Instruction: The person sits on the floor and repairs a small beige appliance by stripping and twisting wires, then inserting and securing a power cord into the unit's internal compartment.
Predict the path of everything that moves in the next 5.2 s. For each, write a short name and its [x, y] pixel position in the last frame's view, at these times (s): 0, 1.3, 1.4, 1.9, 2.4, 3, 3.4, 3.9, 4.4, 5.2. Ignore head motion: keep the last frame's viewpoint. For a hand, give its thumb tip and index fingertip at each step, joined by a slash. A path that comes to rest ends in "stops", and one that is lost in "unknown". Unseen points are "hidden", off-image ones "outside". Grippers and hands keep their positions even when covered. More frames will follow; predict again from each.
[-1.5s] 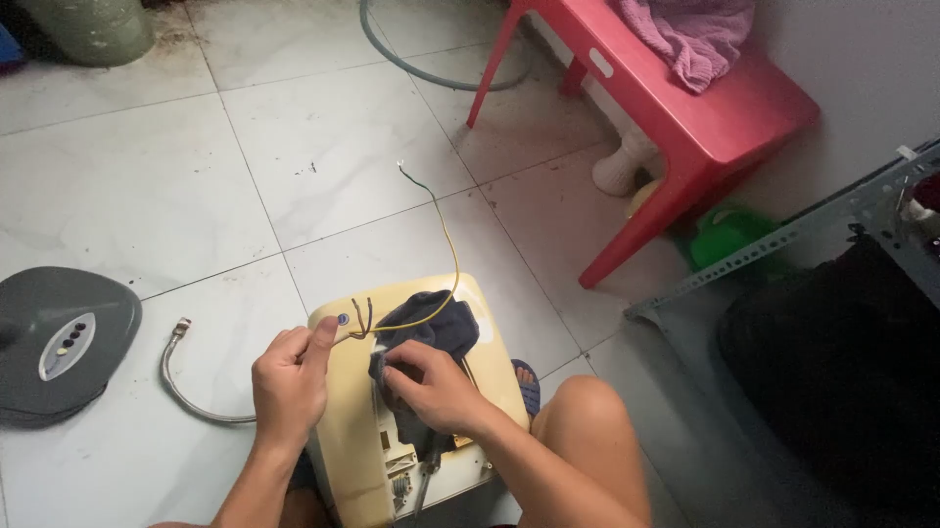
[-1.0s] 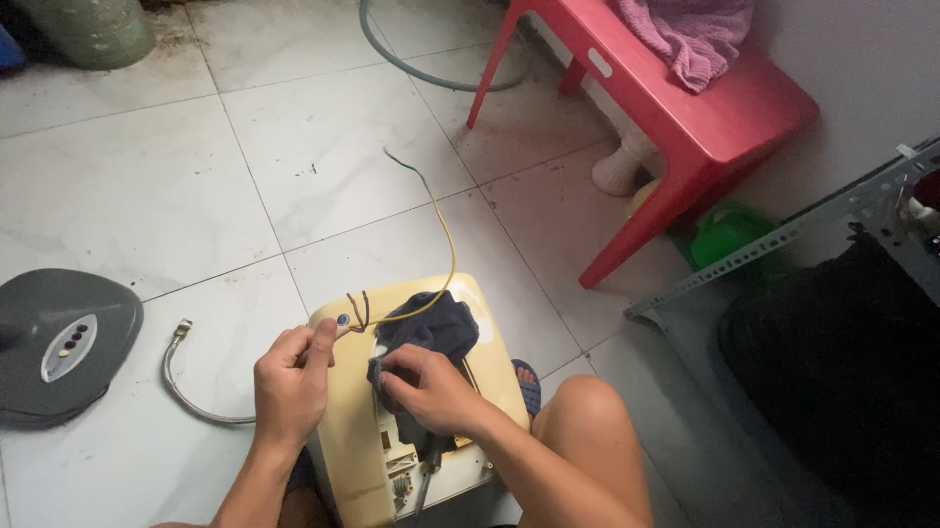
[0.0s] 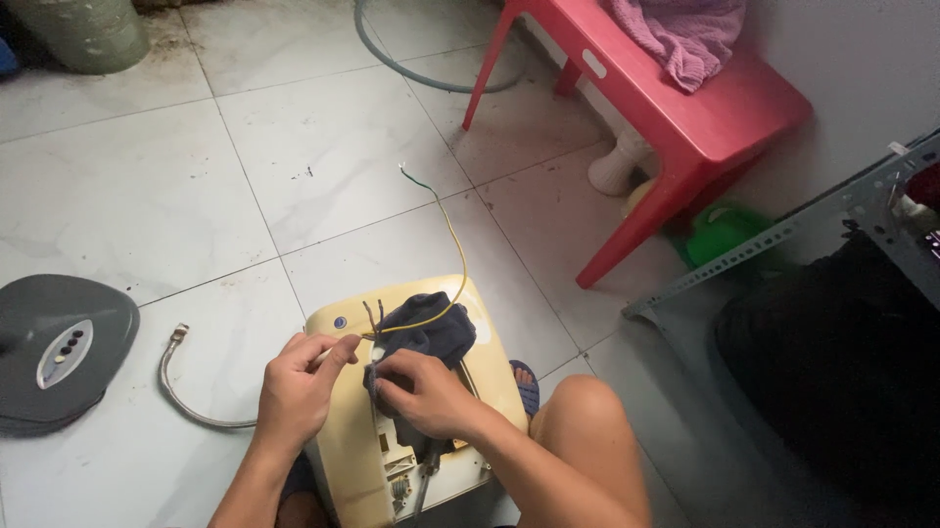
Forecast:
white power cord with yellow-green wire: [363, 336] [317, 313] [308, 310] [267, 295] [241, 296] [256, 304] [377, 339] [407, 334] [403, 337] [420, 351]
dark navy cloth: [426, 330] [420, 336] [414, 336] [416, 329] [397, 289] [410, 302] stops
left hand: [354, 340]/[352, 368] [299, 317]/[309, 336] [298, 317]/[312, 330] [254, 305]/[270, 332] [224, 304]/[252, 331] [244, 316]/[265, 340] [378, 349]/[373, 363] [402, 351]/[406, 355] [396, 357]/[401, 362] [415, 367]/[417, 370]
right hand: [380, 382]/[381, 391] [449, 336]/[443, 323] [453, 337]/[448, 324] [440, 362]/[431, 317] [417, 312]/[406, 269] [424, 350]/[421, 329] [412, 339]/[414, 324] [422, 321]/[419, 314] [436, 326]/[419, 326] [433, 314]/[420, 319]

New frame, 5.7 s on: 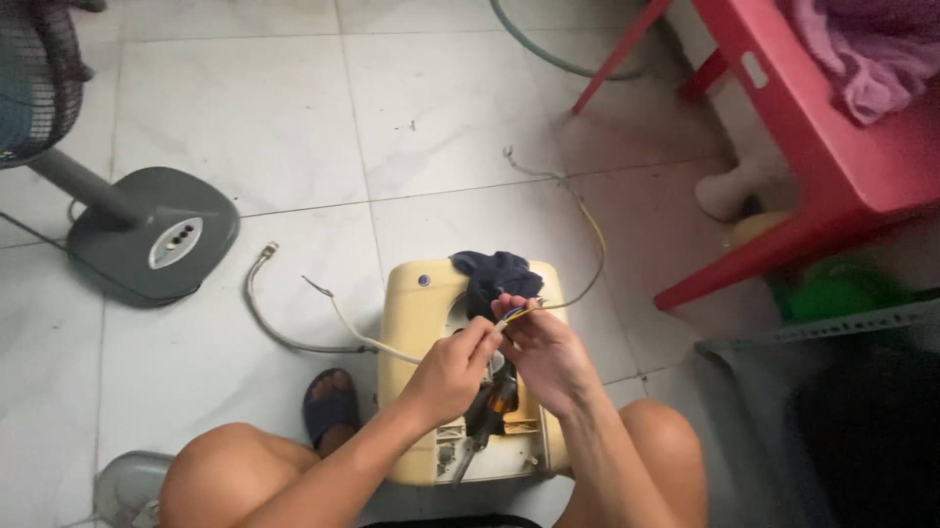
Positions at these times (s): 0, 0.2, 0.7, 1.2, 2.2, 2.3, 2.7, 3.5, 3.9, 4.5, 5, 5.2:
white power cord with yellow-green wire: [501, 326] [503, 326] [484, 313] [480, 333] [492, 324] [491, 326] [484, 319] [491, 322] stops
left hand: [495, 340]/[493, 352] [496, 336]/[495, 354] [475, 321]/[478, 347] [466, 326]/[468, 367] [488, 337]/[484, 359] [486, 336]/[483, 356] [486, 331]/[479, 347] [488, 335]/[484, 350] [490, 337]/[485, 354] [485, 331]/[479, 352] [482, 330]/[480, 350] [482, 334]/[479, 359]
right hand: [530, 300]/[513, 292] [534, 302]/[516, 296] [522, 303]/[503, 290] [498, 348]/[489, 329] [518, 299]/[499, 321] [524, 293]/[511, 318] [512, 299]/[502, 321] [533, 300]/[499, 293] [537, 302]/[505, 294] [532, 301]/[497, 291] [520, 305]/[496, 289] [523, 306]/[497, 291]

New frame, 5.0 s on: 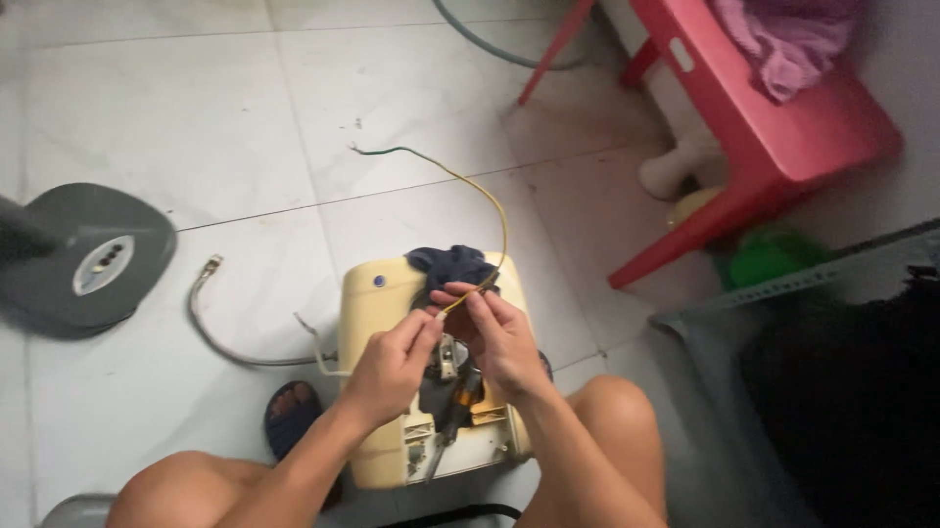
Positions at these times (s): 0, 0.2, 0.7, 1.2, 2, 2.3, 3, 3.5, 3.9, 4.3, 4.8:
white power cord with yellow-green wire: [442, 315] [447, 318] [455, 326] [464, 334] [441, 315] [439, 315] [444, 326] [446, 306] [414, 320] [405, 325] [396, 331]
left hand: [438, 324]/[439, 344] [440, 327]/[439, 353] [450, 342]/[441, 354] [458, 352]/[451, 353] [432, 321]/[439, 347] [436, 324]/[447, 344] [439, 334]/[440, 360] [417, 306]/[435, 279] [409, 301]/[435, 284] [404, 300]/[425, 284] [397, 299]/[420, 290]
right hand: [475, 296]/[451, 282] [477, 296]/[451, 284] [473, 300]/[448, 307] [482, 295]/[469, 328] [473, 300]/[452, 283] [478, 295]/[447, 284] [467, 303]/[448, 310] [444, 307]/[422, 315] [407, 332]/[422, 364] [398, 339]/[407, 375] [391, 344]/[389, 371]

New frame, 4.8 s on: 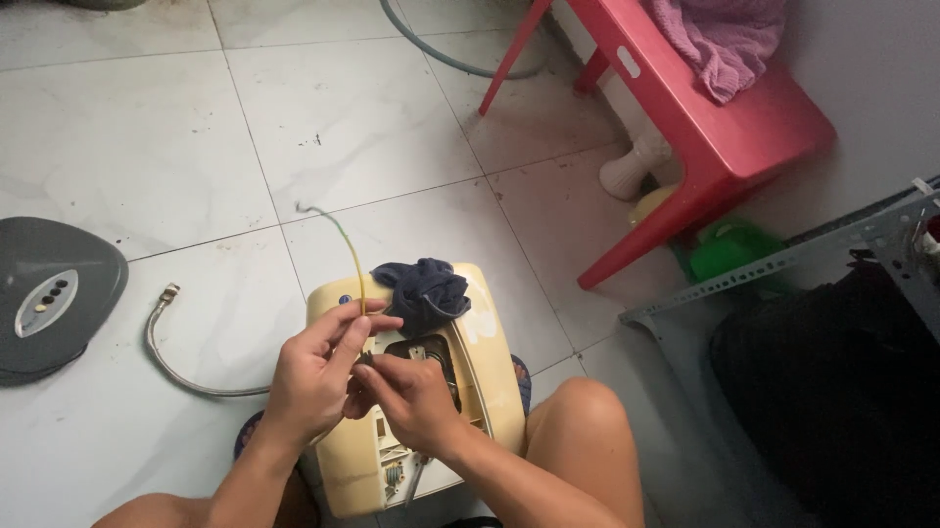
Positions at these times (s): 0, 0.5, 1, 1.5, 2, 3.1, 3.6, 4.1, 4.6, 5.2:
white power cord with yellow-green wire: [364, 353] [359, 368] [423, 335] [512, 346] [501, 317] [468, 353] [476, 368] [481, 362] [438, 352] [472, 321]
left hand: [363, 321]/[386, 309] [356, 310]/[374, 306] [352, 308]/[372, 288] [412, 399]/[427, 373] [417, 379]/[429, 368] [317, 306]/[343, 311] [345, 318]/[364, 329] [367, 328]/[387, 322] [351, 325]/[365, 313] [395, 343]/[403, 331]
right hand: [359, 368]/[360, 395] [357, 371]/[352, 397] [488, 285]/[473, 293] [596, 261]/[575, 264] [571, 274]/[522, 281] [544, 316]/[540, 328] [543, 301]/[527, 324] [549, 293]/[526, 313] [476, 319]/[481, 328] [410, 337]/[398, 324]

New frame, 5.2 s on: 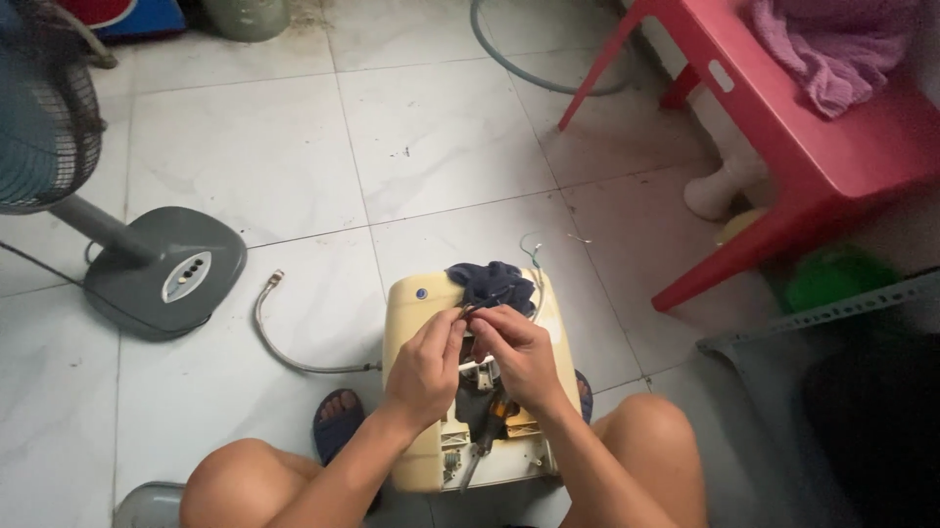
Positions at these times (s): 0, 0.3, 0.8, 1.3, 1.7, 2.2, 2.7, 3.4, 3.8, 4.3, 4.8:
white power cord with yellow-green wire: [535, 312] [481, 372] [488, 378] [485, 382] [488, 394] [491, 395] [499, 403] [504, 399] [501, 401] [504, 405] [511, 412]
left hand: [463, 323]/[471, 315] [473, 339]/[488, 332] [478, 336]/[485, 327] [480, 333]/[488, 333] [479, 333]/[487, 339] [478, 331]/[485, 339] [482, 337]/[487, 345] [478, 336]/[477, 354] [471, 328]/[468, 354] [471, 329]/[472, 353] [472, 327]/[484, 335]
right hand: [477, 322]/[467, 308] [485, 328]/[471, 322] [483, 324]/[474, 321] [487, 325]/[480, 320] [489, 324]/[478, 321] [489, 322]/[478, 322] [494, 327]/[484, 331] [486, 333]/[478, 335] [481, 327]/[477, 332] [481, 329]/[483, 333] [486, 330]/[490, 324]

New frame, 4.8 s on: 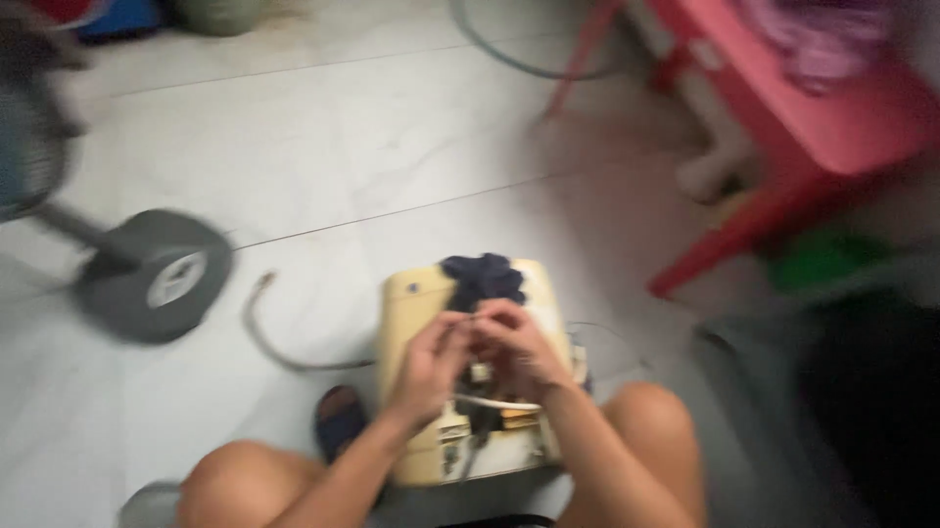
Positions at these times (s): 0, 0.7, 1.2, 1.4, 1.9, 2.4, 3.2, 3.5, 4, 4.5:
white power cord with yellow-green wire: [507, 405] [514, 412] [523, 414] [524, 431] [522, 441] [519, 443] [513, 443] stops
left hand: [464, 321]/[476, 328] [465, 327]/[478, 340] [468, 329]/[477, 341] [470, 326]/[480, 354] [479, 340]/[497, 350] [475, 334]/[487, 356] [478, 339]/[491, 347] [482, 342]/[495, 350] [482, 343]/[490, 354] [482, 348]/[489, 359]
right hand: [479, 322]/[483, 316] [477, 310]/[468, 303] [485, 316]/[479, 317] [485, 322]/[480, 323] [494, 339]/[479, 324] [491, 327]/[481, 321] [495, 332]/[481, 322] [492, 336]/[480, 325] [498, 338]/[488, 324] [500, 337]/[487, 324]

